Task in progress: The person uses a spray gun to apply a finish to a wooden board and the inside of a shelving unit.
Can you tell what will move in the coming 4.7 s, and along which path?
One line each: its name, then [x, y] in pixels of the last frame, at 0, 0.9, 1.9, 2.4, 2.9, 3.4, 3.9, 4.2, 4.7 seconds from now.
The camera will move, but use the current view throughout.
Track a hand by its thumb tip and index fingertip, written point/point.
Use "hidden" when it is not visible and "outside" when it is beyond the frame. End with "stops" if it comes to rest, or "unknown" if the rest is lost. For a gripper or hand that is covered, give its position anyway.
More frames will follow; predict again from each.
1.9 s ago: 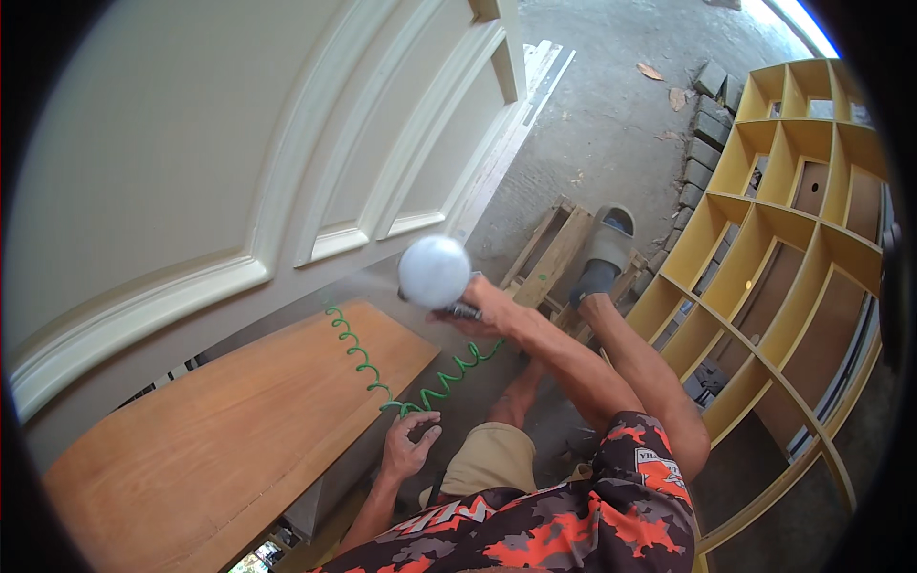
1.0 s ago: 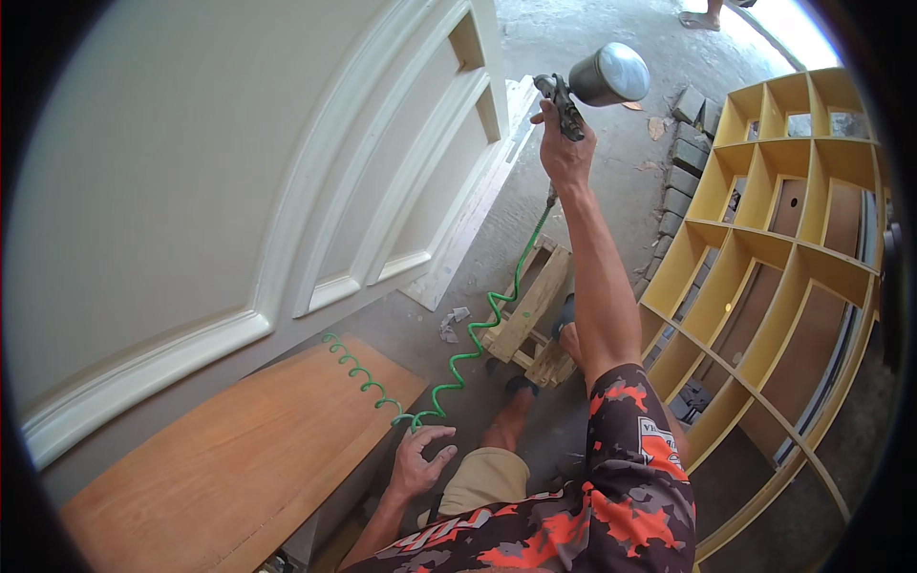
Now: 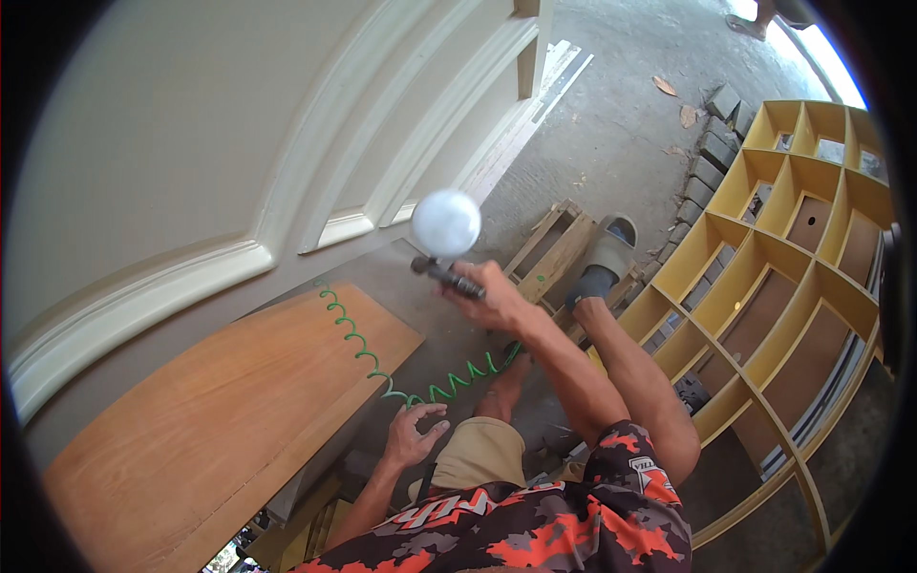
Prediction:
metal spray gun with paint cup: [441, 246] [628, 46] [462, 242] [585, 106] [634, 50] [540, 175] [442, 296] [488, 227] [584, 106]
green coiled air hose: [418, 401] [441, 378] [411, 397] [431, 353] [445, 340] [422, 363] [408, 380] [417, 375] [437, 342]
left hand: [446, 426]/[442, 408] [460, 417]/[455, 402] [435, 417]/[431, 408] [441, 389]/[437, 379] [457, 380]/[453, 370] [442, 387]/[438, 377] [435, 401]/[431, 393] [438, 398]/[434, 390] [446, 374]/[443, 367]
right hand: [443, 291]/[441, 283] [584, 62]/[590, 73] [450, 270]/[455, 269] [556, 122]/[551, 139] [600, 54]/[601, 72] [513, 195]/[514, 197] [435, 319]/[431, 307] [467, 246]/[470, 237] [555, 117]/[551, 131]

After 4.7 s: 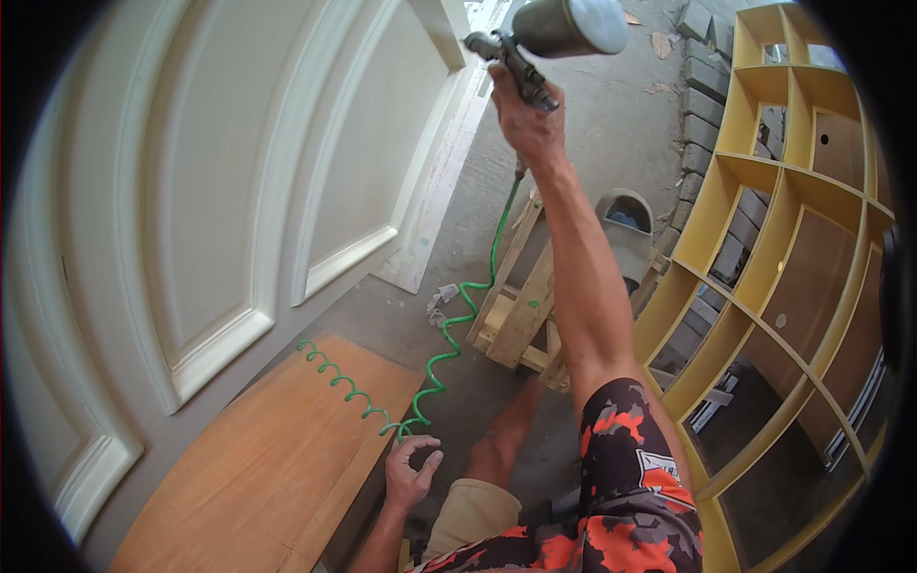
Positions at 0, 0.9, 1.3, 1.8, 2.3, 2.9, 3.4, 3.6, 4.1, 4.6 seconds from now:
metal spray gun with paint cup: [533, 40] [427, 331] [467, 217] outside outside hidden hidden hidden outside outside
green coiled air hose: [418, 417] [400, 444] [410, 441] [430, 421] [417, 433] [403, 463] [363, 514] [300, 532] [273, 572] outside
left hand: [438, 454]/[434, 445] [429, 461]/[425, 453] [421, 463]/[420, 457] [426, 453]/[424, 449] [419, 463]/[417, 458] [394, 513]/[392, 509] [366, 524]/[361, 520] [340, 540]/[338, 532] outside outside
right hand: [493, 68]/[493, 92] [414, 356]/[410, 341] [445, 263]/[449, 261] outside/[555, 35] outside unknown

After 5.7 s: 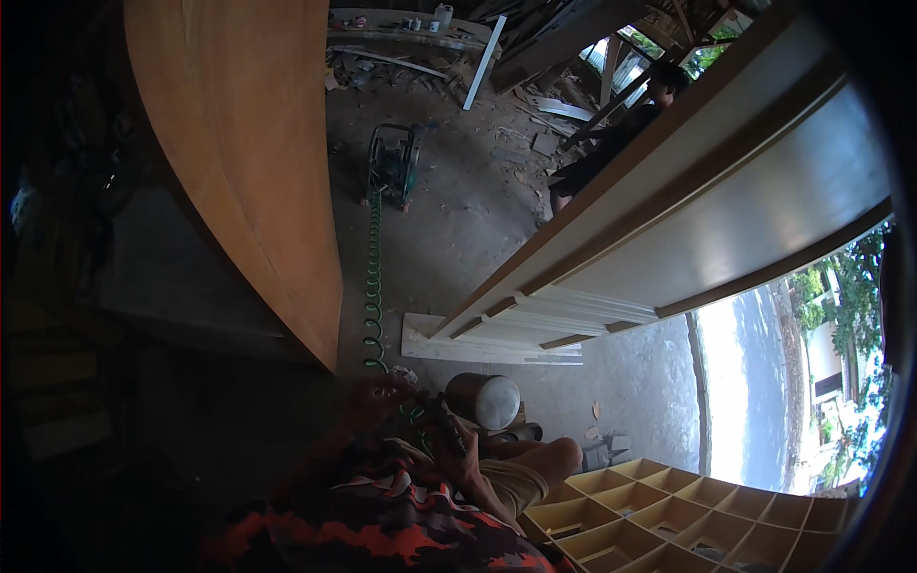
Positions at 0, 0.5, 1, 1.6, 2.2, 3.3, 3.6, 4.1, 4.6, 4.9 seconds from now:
metal spray gun with paint cup: [464, 405] [455, 397] [459, 392] [446, 370] [434, 378] [462, 386] [458, 391] stops
green coiled air hose: [374, 344] [367, 347] [370, 338] [341, 345] [352, 359] [369, 356] [367, 358] [370, 355] [369, 350] [376, 343]
left hand: [411, 395]/[413, 392] [402, 396]/[403, 390] [407, 386]/[409, 380] [385, 376]/[387, 371] [383, 383]/[390, 372] [416, 392]/[421, 386] [412, 395]/[418, 387] stops
right hand: [431, 437]/[430, 422] [426, 426]/[423, 420] [426, 418]/[423, 411] [419, 395]/[411, 401] [406, 407]/[401, 411] [441, 417]/[433, 422] [437, 421]/[428, 425] [432, 422]/[426, 426] stops

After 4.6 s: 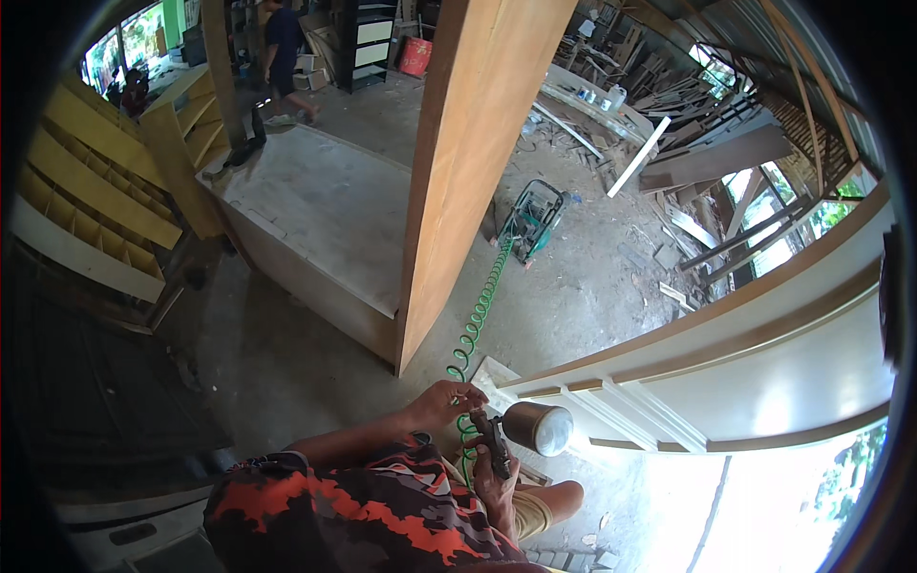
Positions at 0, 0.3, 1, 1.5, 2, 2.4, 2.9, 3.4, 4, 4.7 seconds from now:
metal spray gun with paint cup: [516, 430] [519, 433] [522, 427] [517, 421] [521, 426] [524, 425] [671, 479] hidden hidden hidden
green coiled air hose: [460, 358] [468, 356] [486, 341] [489, 338] [488, 336] [491, 337] [483, 397] [510, 427] [543, 436] [523, 426]
left hand: [478, 405]/[484, 403] [477, 410]/[481, 406] [503, 397]/[503, 395] [499, 381]/[500, 381] [488, 372]/[489, 374] [483, 371]/[485, 374] [479, 379]/[482, 378] [498, 417]/[504, 409] [523, 423]/[525, 428] [508, 415]/[509, 417]
right hand: [481, 446]/[475, 442] [479, 449]/[477, 443] [499, 434]/[501, 424] [502, 436]/[505, 425] [499, 441]/[503, 428] [495, 445]/[500, 430] [632, 478]/[641, 461] unknown

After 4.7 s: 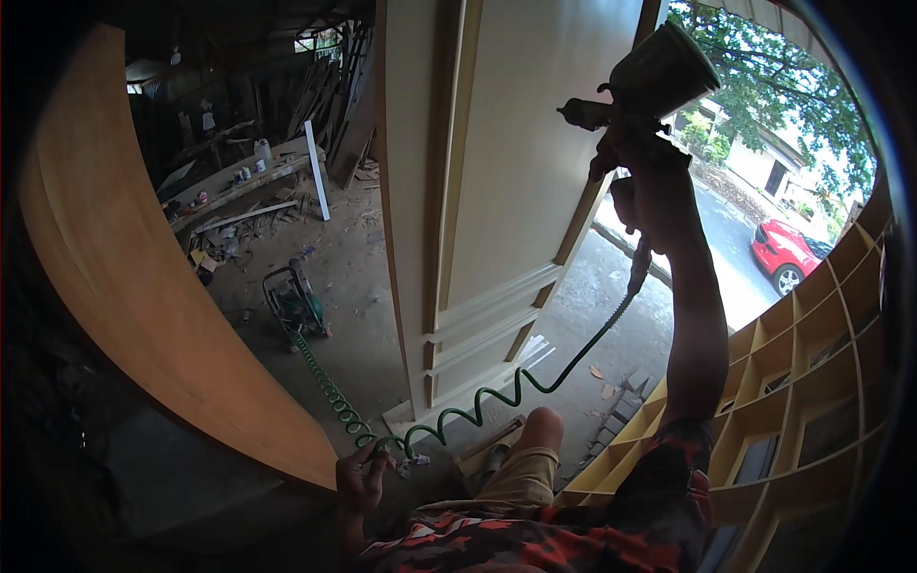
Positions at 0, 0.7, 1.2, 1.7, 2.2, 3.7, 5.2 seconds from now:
metal spray gun with paint cup: [640, 97] [498, 308] [505, 116] hidden hidden hidden outside
green coiled air hose: [404, 443] [371, 461] [382, 442] [392, 394] [383, 377] [388, 389] [411, 404]
left hand: [384, 451]/[390, 449] [366, 466]/[368, 459] [359, 452]/[363, 442] [360, 436]/[365, 406] [361, 443]/[357, 399] [368, 444]/[366, 407] [378, 444]/[382, 414]
right hand: [618, 128]/[605, 152] [479, 350]/[474, 330] [486, 185]/[478, 168] unknown

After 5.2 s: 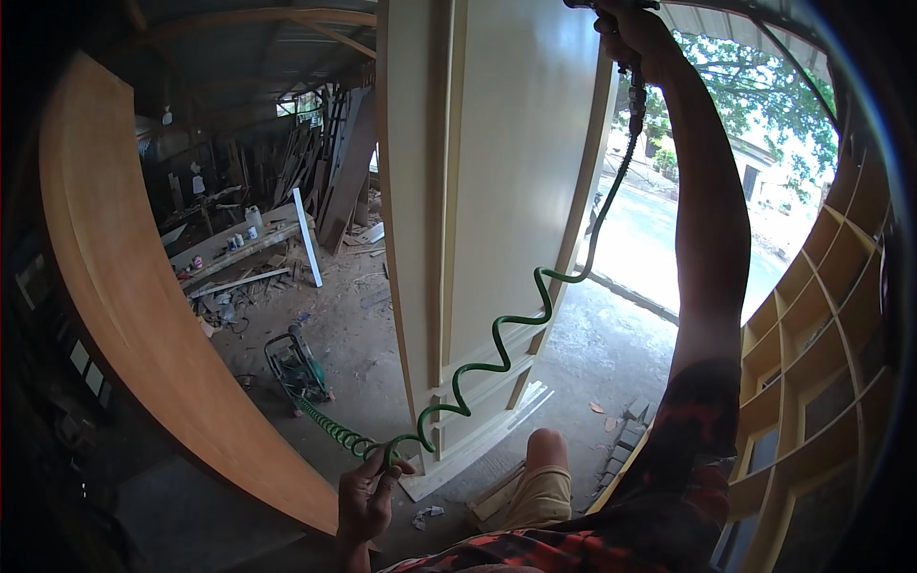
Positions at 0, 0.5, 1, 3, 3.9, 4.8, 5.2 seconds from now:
metal spray gun with paint cup: [609, 6] [669, 54] [680, 86] [670, 82] [683, 110] [670, 129] [668, 158]
green coiled air hose: [420, 433] [473, 399] [510, 367] [511, 352] [519, 369] [513, 382] [513, 390]
left hand: [394, 469]/[396, 443] [444, 437]/[449, 415] [482, 427]/[474, 385] [484, 394]/[487, 370] [491, 409]/[495, 394] [488, 415]/[492, 403] [485, 420]/[491, 410]
right hand: outside/[603, 16] [650, 53]/[651, 70] [655, 84]/[653, 100] [673, 60]/[666, 68] [667, 107]/[663, 117] [655, 131]/[653, 142] [653, 161]/[649, 173]

